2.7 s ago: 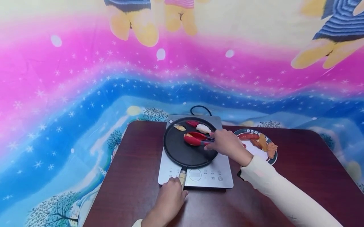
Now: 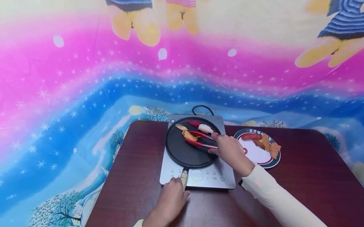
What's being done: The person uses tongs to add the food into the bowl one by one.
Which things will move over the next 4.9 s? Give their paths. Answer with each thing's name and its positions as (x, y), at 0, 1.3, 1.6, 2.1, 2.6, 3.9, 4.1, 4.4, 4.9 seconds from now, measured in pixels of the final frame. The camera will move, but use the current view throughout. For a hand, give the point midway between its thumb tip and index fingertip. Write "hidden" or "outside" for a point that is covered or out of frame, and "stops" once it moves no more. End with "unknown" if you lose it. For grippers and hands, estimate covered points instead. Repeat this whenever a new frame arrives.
red kitchen tongs: (205, 141) (256, 140) (269, 145) (278, 151) (276, 152) (274, 153) (270, 150) (261, 147) (225, 141)
small brown meat piece: (259, 144) (259, 144) (259, 144) (259, 144) (259, 144) (256, 144) (253, 142) (244, 139) (206, 135)
right hand: (212, 145) (261, 145) (277, 151) (286, 158) (285, 159) (281, 159) (278, 156) (268, 153) (232, 146)

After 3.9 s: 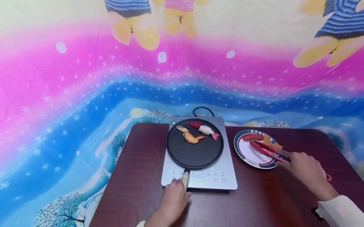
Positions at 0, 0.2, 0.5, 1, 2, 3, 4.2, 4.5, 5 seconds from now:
red kitchen tongs: (275, 153) (271, 150) (262, 148) (225, 141) (194, 140) (190, 139) (191, 138) (205, 133) (252, 131)
small brown meat piece: (257, 144) (253, 142) (244, 139) (206, 136) (180, 136) (177, 136) stops
right hand: (282, 159) (279, 156) (269, 153) (232, 146) (200, 144) (196, 143) (197, 142) (210, 138) (253, 136)

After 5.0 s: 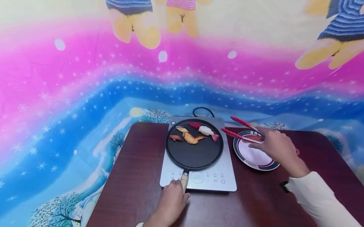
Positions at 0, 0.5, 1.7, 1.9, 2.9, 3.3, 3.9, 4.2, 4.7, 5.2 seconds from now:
red kitchen tongs: (252, 132) (272, 140) (270, 143) (270, 144) (270, 144) (260, 139) (235, 142) (219, 146) (205, 150) (196, 152)
red sausage: (252, 138) (252, 138) (251, 138) (251, 138) (251, 137) (240, 131) (215, 136) (201, 141) (188, 148) (181, 150)
right hand: (253, 138) (276, 144) (277, 146) (278, 147) (278, 149) (266, 144) (242, 148) (228, 151) (214, 156) (205, 158)

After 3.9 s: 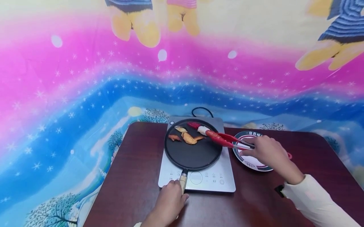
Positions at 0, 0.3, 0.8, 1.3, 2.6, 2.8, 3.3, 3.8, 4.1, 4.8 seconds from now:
red kitchen tongs: (234, 143) (219, 147) (204, 150) (196, 152) (195, 152) (194, 152) (194, 154) (196, 155) (209, 151) (268, 148)
red sausage: (215, 136) (200, 141) (187, 148) (180, 150) stops
right hand: (242, 148) (228, 152) (213, 156) (204, 158) (203, 159) (203, 159) (202, 161) (203, 160) (217, 156) (276, 156)

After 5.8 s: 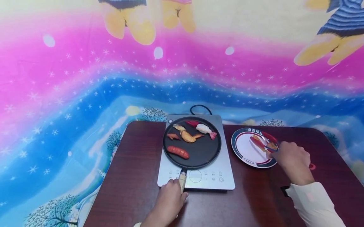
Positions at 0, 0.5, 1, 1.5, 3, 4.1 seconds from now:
red kitchen tongs: (270, 144) (264, 145) (261, 145) (253, 144) (258, 147) (242, 142)
flat yellow food slice: (259, 140) (256, 141) (253, 141) (243, 139) (240, 140) (221, 134)
right hand: (278, 156) (275, 156) (271, 154) (261, 151) (265, 154) (249, 148)

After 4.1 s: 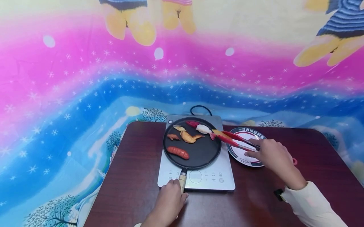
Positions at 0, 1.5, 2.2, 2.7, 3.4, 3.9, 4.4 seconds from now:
red kitchen tongs: (242, 143) (211, 153) (211, 154) (212, 155) (214, 153) (236, 146) (275, 158)
flat yellow food slice: (221, 135) (194, 149) stops
right hand: (249, 149) (220, 158) (220, 159) (220, 160) (222, 158) (244, 153) (281, 166)

